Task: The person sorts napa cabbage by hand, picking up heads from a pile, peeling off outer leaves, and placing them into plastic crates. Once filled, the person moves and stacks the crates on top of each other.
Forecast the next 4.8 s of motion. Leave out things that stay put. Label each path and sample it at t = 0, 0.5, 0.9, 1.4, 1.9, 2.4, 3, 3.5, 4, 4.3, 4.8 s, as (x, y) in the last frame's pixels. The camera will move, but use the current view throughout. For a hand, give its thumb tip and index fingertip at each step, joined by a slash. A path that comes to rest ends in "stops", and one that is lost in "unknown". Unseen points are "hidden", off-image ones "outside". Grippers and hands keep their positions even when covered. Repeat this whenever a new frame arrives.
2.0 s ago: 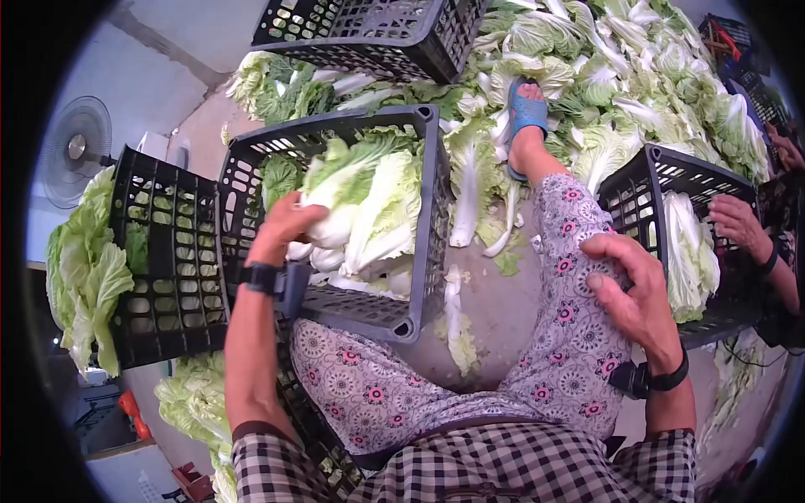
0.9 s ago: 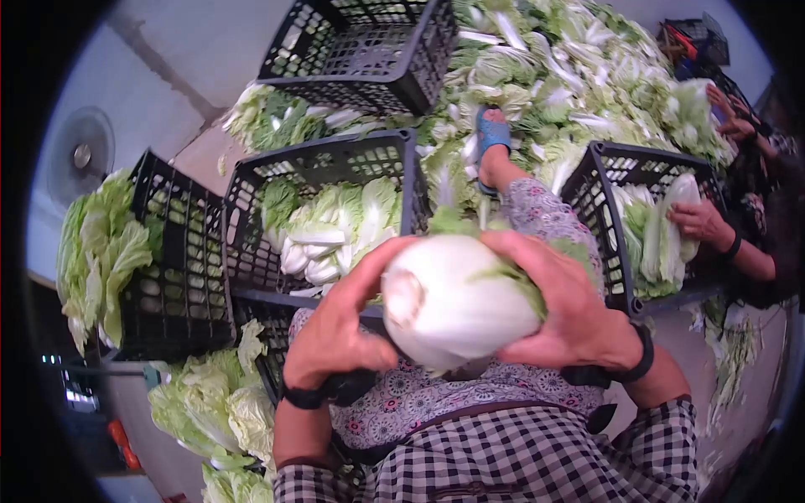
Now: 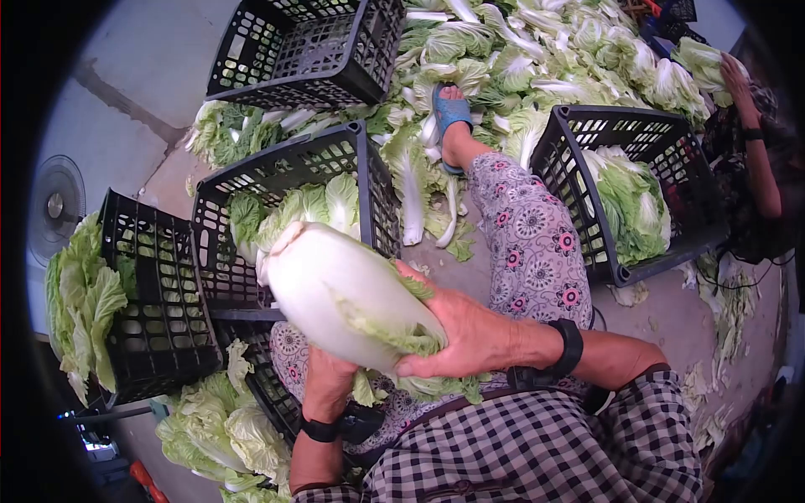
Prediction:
large napa cabbage with green leaves: (356, 306) (452, 234) (681, 167) (627, 193) (619, 193) (619, 193) (619, 193) hidden hidden hidden hidden
pale napa cabbage: (340, 210) (340, 210) (340, 210) (340, 210) (340, 210) (340, 210) (344, 254) (308, 241) (361, 224) (407, 266) (639, 163)
left hand: (368, 337)/(350, 305) (379, 326)/(390, 267) (411, 311)/(417, 285) (366, 287)/(375, 263) (288, 235)/(298, 220) (324, 235)/(321, 221) (364, 243)/(352, 228) (313, 225)/(298, 214) (360, 251)/(345, 185) (402, 277)/(379, 193) (294, 278)/(298, 249)
right hand: (403, 375)/(391, 257) (482, 273)/(466, 219) (710, 182)/(702, 152) (631, 194)/(642, 167) (622, 184)/(624, 156) (514, 239)/(500, 202) (509, 225)/(504, 192) (532, 217)/(530, 196) (444, 274)/(426, 152) (438, 279)/(433, 204) (658, 154)/(666, 125)

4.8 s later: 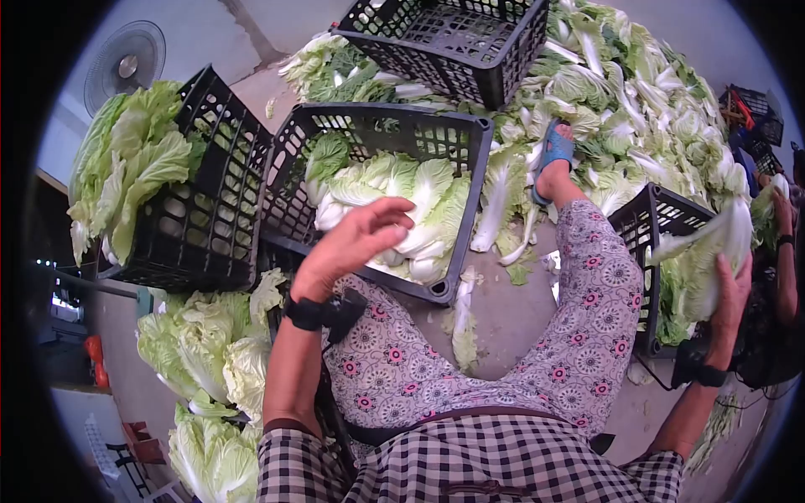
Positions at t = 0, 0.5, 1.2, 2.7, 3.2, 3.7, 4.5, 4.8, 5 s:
pale napa cabbage: (704, 258) (676, 274) (676, 274) (676, 274) hidden hidden hidden hidden hidden
slender napa cabbage: (367, 186) (367, 186) (367, 186) (379, 171) (363, 126) (481, 139) (599, 242) (627, 233) (703, 256)
left hand: (405, 233)/(411, 208) (382, 177)/(381, 170) (399, 196)/(393, 194) (385, 205)/(365, 202) (322, 150)/(312, 135) (362, 204)/(372, 130) (521, 290)/(528, 247) (549, 311)/(550, 236) (478, 258)/(474, 224)
right hand: (722, 256)/(734, 235) (680, 299)/(682, 276) (619, 281)/(621, 250) (603, 263)/(609, 242) (609, 272)/(612, 247) (612, 281)/(621, 221) (571, 353)/(595, 201) (606, 270)/(623, 203) (721, 247)/(729, 221)

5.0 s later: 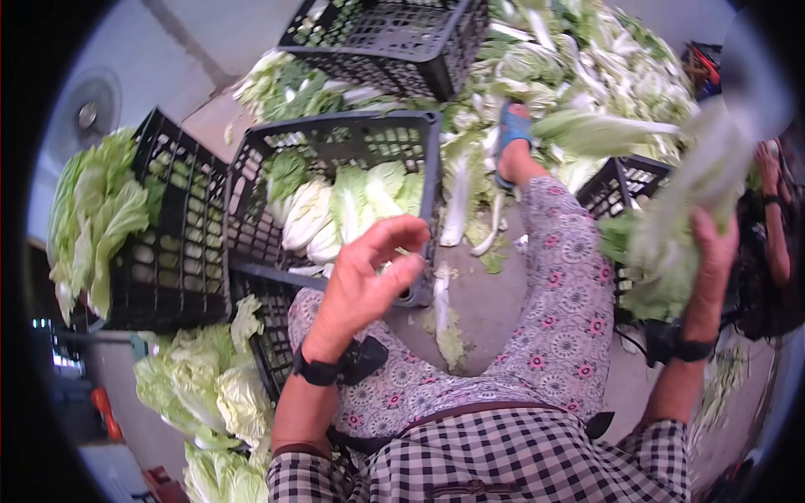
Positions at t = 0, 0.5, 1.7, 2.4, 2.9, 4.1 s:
slender napa cabbage: (679, 220) (695, 242) (661, 232) (661, 232) (661, 232) hidden
broad pale green napa cabbage: (367, 201) (367, 201) (367, 201) (367, 201) (380, 202) (348, 232)
left hand: (424, 262)/(419, 226) (340, 204)/(345, 191) (378, 209)/(372, 208) (375, 241)/(358, 222) (381, 227)/(359, 203) (314, 264)/(299, 213)
right hand: (697, 209)/(704, 179) (699, 228)/(715, 209) (451, 199)/(443, 167) (476, 200)/(470, 175) (469, 216)/(461, 189) (405, 270)/(393, 181)

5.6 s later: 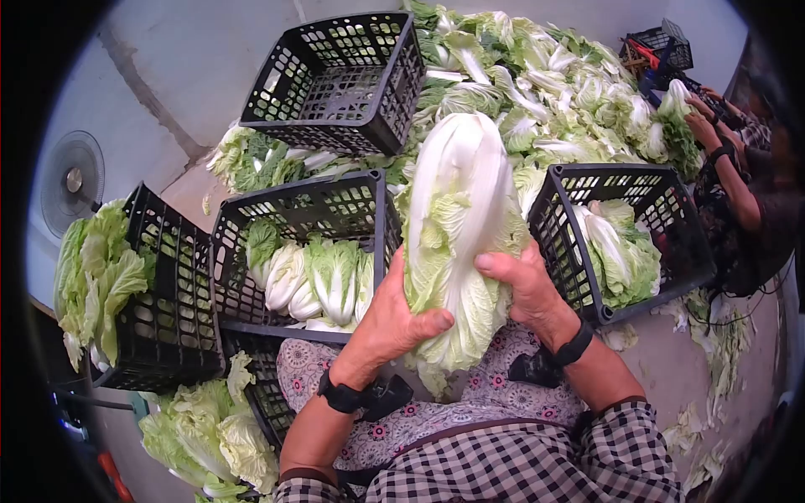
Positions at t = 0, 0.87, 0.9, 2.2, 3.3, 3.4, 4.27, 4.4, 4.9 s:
broad pale green napa cabbage: (460, 239) (621, 194) (625, 194) (534, 217) hidden hidden hidden hidden hidden
yellowish white napa cabbage: (286, 274) (286, 274) (286, 274) (286, 274) (289, 266) (290, 264) (268, 259) (285, 269) (375, 294)
left hand: (463, 318)/(426, 234) (368, 276)/(376, 254) (355, 272)/(364, 252) (250, 242)/(252, 242) (286, 277)/(279, 290) (290, 274)/(283, 285) (252, 266)/(242, 250) (255, 268)/(241, 246) (372, 320)/(353, 226)
right hand: (482, 260)/(465, 216) (636, 182)/(648, 157) (640, 182)/(654, 158) (453, 250)/(444, 219) (456, 249)/(462, 238) (453, 248)/(459, 239) (471, 251)/(465, 235) (474, 254)/(467, 237) (399, 343)/(382, 248)

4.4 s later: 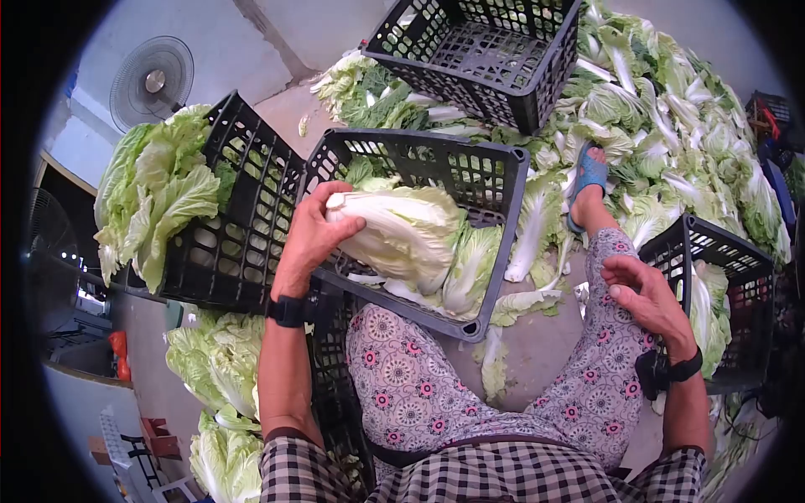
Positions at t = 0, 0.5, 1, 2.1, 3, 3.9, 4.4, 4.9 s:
yellowish white napa cabbage: (400, 233) (538, 320) (565, 275) (729, 315) (724, 338) stops
left hand: (365, 223)/(352, 191) (533, 362)/(574, 259) (569, 346)/(531, 244) (523, 331)/(530, 298) (423, 257)/(430, 228) (429, 205)/(420, 206) (432, 227)/(407, 220) (439, 244)/(414, 238)
right hand: (614, 293)/(608, 267) (538, 385)/(556, 270) (565, 389)/(608, 254) (735, 324)/(747, 308) (756, 292)/(759, 273) (612, 335)/(619, 296) (613, 319)/(620, 288) (609, 318)/(616, 287)

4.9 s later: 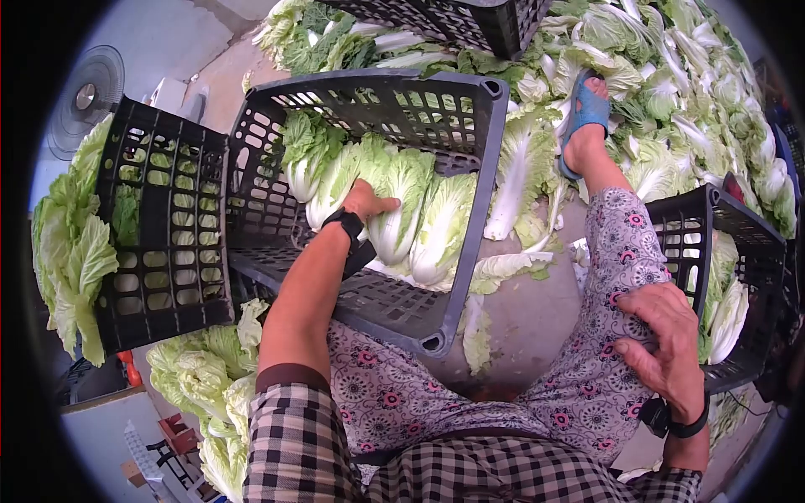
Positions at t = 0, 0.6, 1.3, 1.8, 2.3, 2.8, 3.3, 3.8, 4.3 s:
green-tipped napa cabbage: (399, 207) (360, 164) (597, 372) (483, 319) (636, 289) (747, 301) (717, 298) stops
left hand: (398, 205)/(370, 198) (337, 153)/(350, 141) (358, 357)/(381, 351) (493, 477)/(485, 348) (509, 441)/(512, 337) (487, 399)/(492, 341) (431, 355)/(436, 295) (396, 315)/(406, 269) (398, 283)/(405, 244)
right hand: (616, 347)/(631, 306) (613, 355)/(627, 314) (615, 501)/(759, 356) outside/(620, 355) (659, 426)/(719, 297) (764, 326)/(779, 298) (764, 305)/(781, 283) (631, 362)/(641, 309) (626, 360)/(631, 316)

